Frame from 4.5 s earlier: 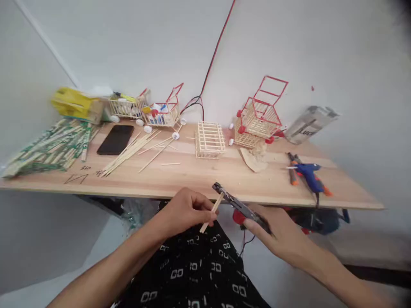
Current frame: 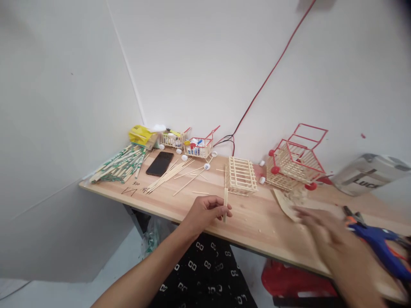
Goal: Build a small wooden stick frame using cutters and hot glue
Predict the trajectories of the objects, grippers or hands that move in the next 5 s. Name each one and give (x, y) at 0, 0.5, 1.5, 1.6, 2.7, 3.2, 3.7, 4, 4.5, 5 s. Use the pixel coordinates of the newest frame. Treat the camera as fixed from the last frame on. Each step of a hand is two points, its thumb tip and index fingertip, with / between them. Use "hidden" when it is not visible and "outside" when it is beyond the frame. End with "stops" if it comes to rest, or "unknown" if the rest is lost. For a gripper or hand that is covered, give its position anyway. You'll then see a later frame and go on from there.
wooden stick: (225, 205) (226, 201) (224, 207) (223, 207) (237, 217) (239, 214) (237, 215) (239, 214) (242, 207) (236, 205)
wooden stick: (227, 205) (228, 202) (226, 208) (225, 208) (238, 218) (240, 215) (238, 217) (240, 216) (244, 208) (240, 209)
short wooden stick pieces: (200, 192) (200, 192) (200, 192) (200, 192) hidden hidden hidden (207, 180) hidden hidden
left hand: (231, 208)/(231, 210) (226, 209)/(228, 212) (219, 221)/(222, 224) (221, 223)/(222, 227) (206, 186)/(209, 183) (195, 178)/(199, 176) (205, 183)/(206, 187) (204, 183)/(206, 186) (234, 215)/(236, 211) (233, 217)/(231, 216)
right hand: (286, 218)/(280, 212) (226, 199)/(225, 204) (223, 200)/(221, 206) (221, 202)/(220, 208) (234, 213)/(234, 219) (238, 211)/(235, 211) (236, 213)/(233, 214) (239, 212)/(236, 212) (239, 208)/(235, 204) (239, 207)/(236, 206)

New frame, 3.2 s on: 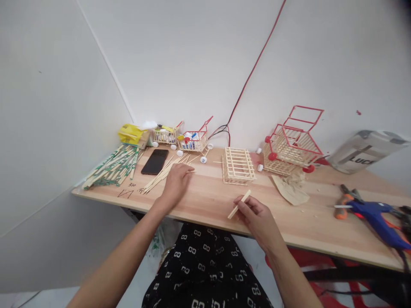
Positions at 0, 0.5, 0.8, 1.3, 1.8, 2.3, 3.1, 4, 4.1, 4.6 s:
wooden stick: (238, 204) (237, 206) (239, 205) (241, 198) (236, 197) (204, 181) (203, 185) stops
wooden stick: (240, 205) (238, 208) (240, 207) (244, 199) (241, 200) (240, 200) (238, 200) (232, 203) stops
left hand: (191, 173)/(195, 171) (203, 177)/(204, 181) (201, 177)/(204, 180) (233, 207)/(235, 203) (233, 209)/(231, 208) (205, 188)/(203, 184) (233, 212)/(233, 208) (187, 170)/(189, 171) (188, 172)/(190, 174) (176, 164)/(178, 164)
right hand: (238, 202)/(235, 202) (235, 204)/(232, 206) (239, 203)/(235, 203) (238, 199)/(234, 195) (238, 198)/(235, 197) (239, 198)/(234, 192) (236, 201)/(236, 203) (232, 201)/(231, 202) stops

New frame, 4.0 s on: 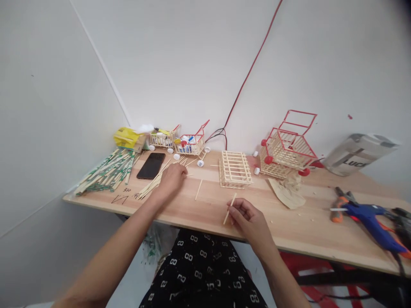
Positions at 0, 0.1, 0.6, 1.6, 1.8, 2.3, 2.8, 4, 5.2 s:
wooden stick: (229, 209) (228, 208) (228, 210) (230, 212) (229, 212) (230, 212) (229, 212) (201, 196) (201, 196)
short wooden stick pieces: hidden hidden hidden hidden hidden hidden (185, 171) (201, 192) (218, 204)
left hand: (184, 174)/(186, 175) (185, 176)/(187, 178) (173, 168)/(175, 168) (189, 167)/(188, 163) (187, 164)/(186, 160) (182, 168)/(183, 168) (182, 168)/(183, 166) (204, 195)/(203, 195) (217, 206)/(220, 209)
right hand: (229, 206)/(229, 207) (229, 206)/(228, 207) (229, 207)/(228, 208) (228, 208)/(227, 208) (228, 208)/(227, 208) (228, 208)/(227, 209) (228, 209)/(227, 209) (213, 192)/(209, 191) (220, 202)/(220, 207)

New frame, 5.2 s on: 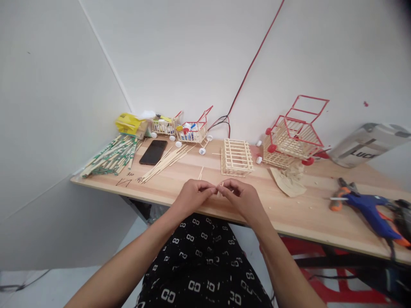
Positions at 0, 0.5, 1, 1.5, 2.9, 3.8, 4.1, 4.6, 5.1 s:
short wooden stick pieces: (217, 188) (220, 192) (224, 196) (224, 202) (222, 212) (223, 212) (222, 211) (227, 213) (227, 224)
left hand: (216, 190)/(219, 194) (204, 189)/(208, 190) (222, 205)/(222, 202) (224, 211)/(224, 210) (222, 207)/(228, 216) (224, 216)/(229, 219) (227, 213)/(227, 216) (230, 218)/(228, 225) (232, 228)/(227, 236)
right hand: (219, 187)/(219, 191) (221, 191)/(220, 194) (223, 191)/(225, 199) (222, 196)/(226, 204) (224, 203)/(227, 209) (226, 203)/(229, 210) (223, 205)/(226, 210) (232, 205)/(231, 211) (234, 221)/(233, 227)

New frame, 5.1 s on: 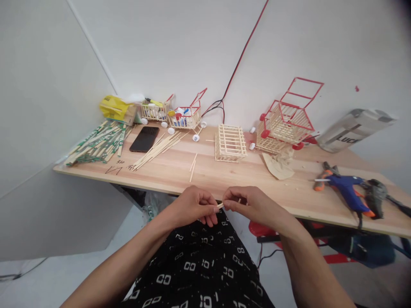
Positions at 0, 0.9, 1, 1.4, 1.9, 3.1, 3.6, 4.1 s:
left hand: (224, 209)/(220, 217) (213, 207)/(214, 208) (213, 208)/(213, 209) (215, 206)/(214, 213) (216, 205)/(214, 212) (214, 207)/(213, 214) stops
right hand: (226, 203)/(225, 209) (228, 202)/(227, 210) (226, 202)/(226, 210) (225, 203)/(225, 211) (226, 204)/(225, 212) (225, 207)/(224, 215) (226, 206)/(226, 216) (225, 209)/(226, 219)

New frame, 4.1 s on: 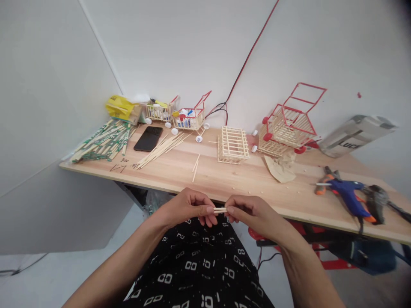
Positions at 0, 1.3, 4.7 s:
black cutters: (376, 202) (376, 202) (286, 216)
short wooden stick pieces: (220, 210) (224, 211) (226, 183)
left hand: (217, 208)/(217, 216) (227, 213)/(223, 221) (227, 183)/(226, 191)
right hand: (228, 209)/(228, 219) (230, 213)/(228, 221) (297, 236)/(281, 226)

